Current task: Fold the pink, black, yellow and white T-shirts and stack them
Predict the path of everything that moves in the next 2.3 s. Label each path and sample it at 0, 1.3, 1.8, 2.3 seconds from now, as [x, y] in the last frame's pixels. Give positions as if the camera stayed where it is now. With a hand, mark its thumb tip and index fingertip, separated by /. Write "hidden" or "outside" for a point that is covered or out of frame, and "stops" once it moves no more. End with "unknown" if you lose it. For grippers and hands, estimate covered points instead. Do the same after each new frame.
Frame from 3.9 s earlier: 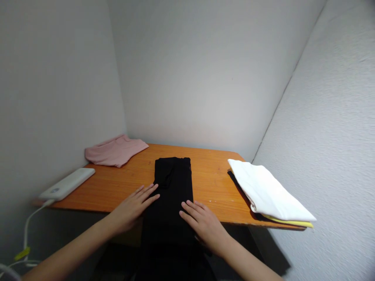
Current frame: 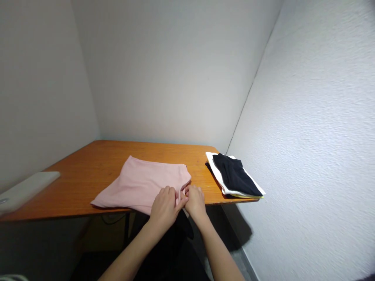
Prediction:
pink T-shirt: [148, 185] [154, 189] [193, 146] [200, 138]

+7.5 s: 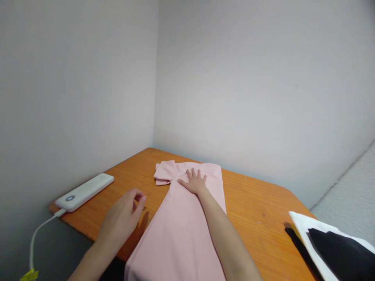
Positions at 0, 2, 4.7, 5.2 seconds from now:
pink T-shirt: hidden [183, 229] [190, 232] outside
left hand: [143, 198]/[141, 202] [174, 187]/[185, 183] [165, 215]/[157, 217] unknown

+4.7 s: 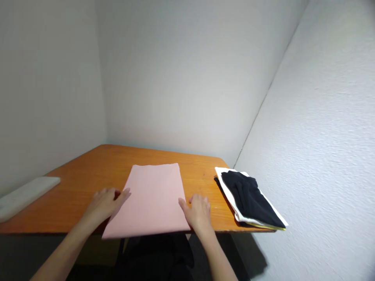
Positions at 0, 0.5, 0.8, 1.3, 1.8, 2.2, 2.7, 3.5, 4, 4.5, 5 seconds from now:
pink T-shirt: [152, 199] [160, 223] [198, 208] [243, 190] [244, 190] [256, 217] [217, 193] [44, 164] stops
black T-shirt with white logo: [223, 191] [223, 191] [223, 191] [223, 191] [223, 191] [223, 191] [223, 191] [223, 191] [102, 151] [96, 147] [155, 186]
yellow T-shirt: [270, 227] [270, 227] [270, 227] [270, 227] [255, 199] [245, 179] [233, 155] [94, 145] stops
right hand: [182, 200]/[184, 201] [202, 203]/[199, 200] unknown

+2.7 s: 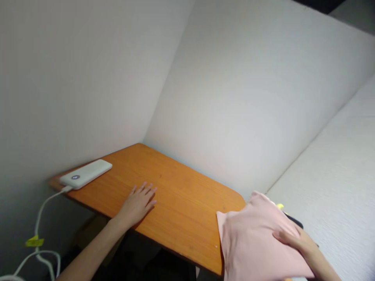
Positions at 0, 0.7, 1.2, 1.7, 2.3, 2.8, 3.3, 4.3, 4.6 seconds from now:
pink T-shirt: [261, 242] [108, 149] stops
black T-shirt with white logo: [258, 240] [258, 240] [142, 146] [144, 145] [184, 203] [235, 237] [234, 243] [241, 228] [243, 221]
yellow T-shirt: [280, 206] [142, 145] stops
left hand: [157, 202]/[158, 191] [148, 201]/[148, 189] [148, 201]/[149, 189] [148, 201]/[148, 189] [144, 196]/[143, 190] [205, 216]/[217, 214] [224, 242]/[213, 251] unknown
right hand: [275, 230]/[270, 217] [158, 139]/[160, 140] [140, 159]/[144, 163] [144, 162]/[148, 164] [212, 193]/[213, 193] [248, 259]/[248, 265] [242, 268]/[239, 277] unknown

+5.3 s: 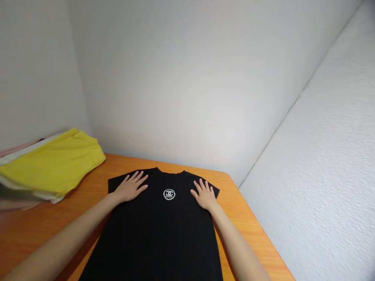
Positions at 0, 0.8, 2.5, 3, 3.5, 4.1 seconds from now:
black T-shirt with white logo: [161, 230] [157, 240] [135, 238] [140, 234] [137, 237] [144, 224]
left hand: [147, 186]/[148, 176] [158, 184]/[164, 175] unknown

